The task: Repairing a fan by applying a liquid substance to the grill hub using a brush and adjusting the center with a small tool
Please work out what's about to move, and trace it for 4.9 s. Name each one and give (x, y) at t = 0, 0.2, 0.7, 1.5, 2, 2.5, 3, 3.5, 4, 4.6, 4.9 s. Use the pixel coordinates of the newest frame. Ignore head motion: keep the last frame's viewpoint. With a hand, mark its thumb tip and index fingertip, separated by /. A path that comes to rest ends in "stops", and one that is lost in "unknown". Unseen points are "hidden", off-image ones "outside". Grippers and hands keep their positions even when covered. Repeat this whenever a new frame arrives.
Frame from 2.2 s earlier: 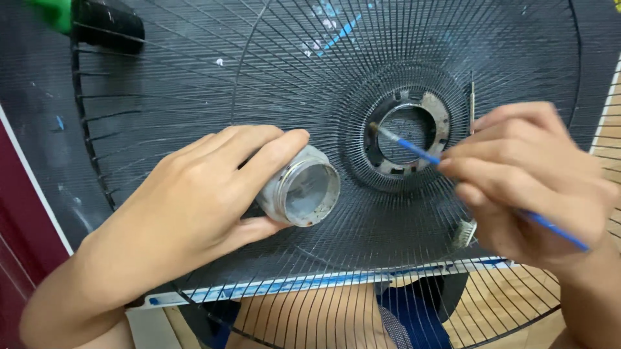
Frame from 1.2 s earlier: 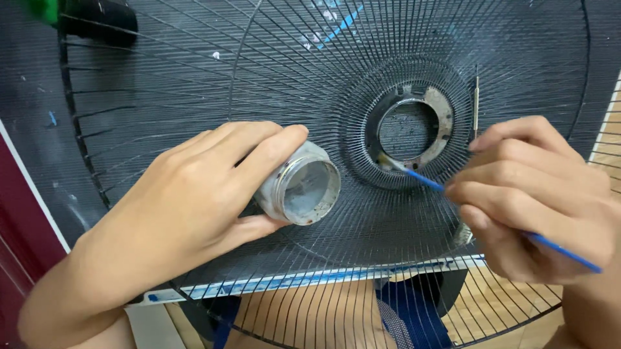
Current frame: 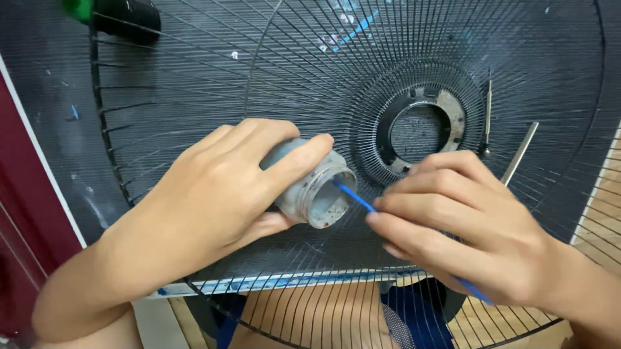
blue-handled paintbrush: (400, 230) (465, 208) (507, 194) (505, 202) (489, 203) (500, 210) (491, 207) (484, 199) (509, 171) (513, 172) (487, 179)
left hand: (291, 216)/(320, 145) (297, 215)/(316, 143) (302, 215)/(316, 138) (301, 213)/(314, 137) (301, 214)/(315, 136) (304, 212)/(314, 136) (302, 213)/(314, 135) (305, 216)/(315, 139) (303, 216)/(314, 140) stops
right hand: (388, 242)/(376, 220) (536, 233)/(511, 229) (486, 186)/(468, 181) (483, 190)/(468, 189) (471, 196)/(459, 194) (469, 201)/(459, 190) (469, 193)/(459, 182) (476, 196)/(461, 188) (496, 170)/(480, 160) (498, 164)/(483, 162) (474, 180)/(465, 167)

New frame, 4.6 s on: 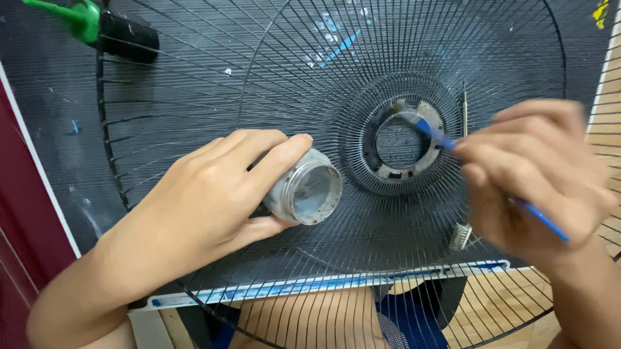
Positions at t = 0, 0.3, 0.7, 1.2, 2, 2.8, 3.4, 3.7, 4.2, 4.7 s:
small clear jar: (302, 186) (301, 188) (301, 187) (301, 185) (303, 184) (299, 195) (318, 272) (273, 223) (278, 229) (276, 235)
blue-handled paintbrush: (482, 171) (460, 177) (455, 187) (456, 212) (468, 205) (504, 211) outside (503, 254) (452, 239) (444, 242)
left hand: (294, 220)/(305, 147) (293, 221)/(304, 148) (293, 218)/(303, 148) (293, 219)/(303, 146) (294, 218)/(305, 144) (296, 234)/(304, 158) (320, 308)/(318, 232) (284, 255)/(262, 183) (293, 258)/(262, 189) (295, 262)/(260, 197)
right hand: (468, 163)/(456, 163) (448, 178)/(441, 168) (440, 189)/(433, 175) (442, 205)/(433, 203) (454, 198)/(453, 205) (530, 216)/(480, 209) outside/(472, 334) (496, 239)/(461, 240) (437, 228)/(433, 233) (428, 230)/(425, 234)

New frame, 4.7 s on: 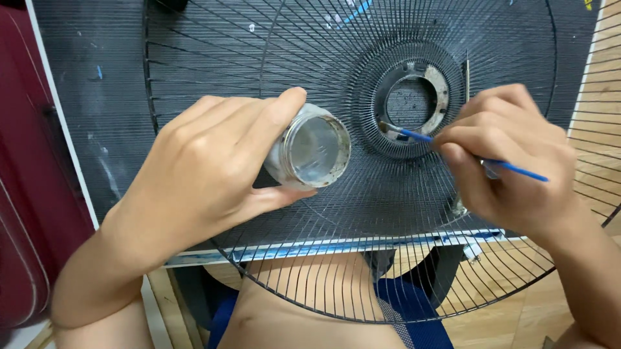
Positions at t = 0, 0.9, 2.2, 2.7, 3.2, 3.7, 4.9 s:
small clear jar: (307, 146) (307, 141) (305, 144) (303, 153) outside hidden hidden
blue-handled paintbrush: (464, 152) (478, 153) (484, 151) (419, 207) hidden hidden hidden
left hand: (321, 181)/(297, 101) (320, 176)/(297, 96) (323, 175)/(297, 92) (320, 194)/(292, 97) outside outside outside
right hand: (450, 138)/(444, 151) (468, 143)/(457, 152) (471, 142)/(449, 148) (398, 237)/(429, 73) (470, 83)/(481, 71) (483, 78)/(485, 77) (472, 93)/(482, 98)

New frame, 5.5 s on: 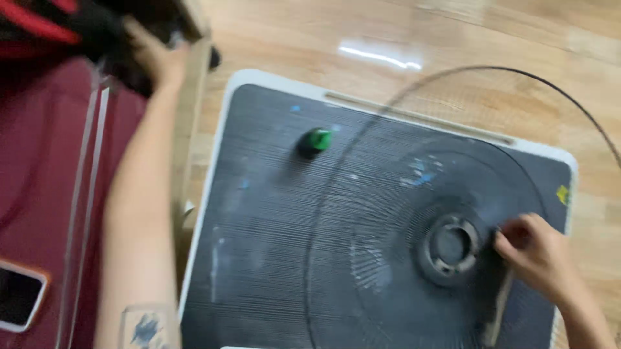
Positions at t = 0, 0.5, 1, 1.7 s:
thin metal pick tool: hidden (528, 237) (498, 244) (473, 234)
left hand: (183, 35)/(123, 16) (244, 197)/(246, 179) (379, 180)/(400, 150) (414, 239)/(429, 230)
right hand: (499, 239)/(504, 236) (519, 243)/(518, 238) (486, 252)/(486, 248) (466, 241)/(474, 247)

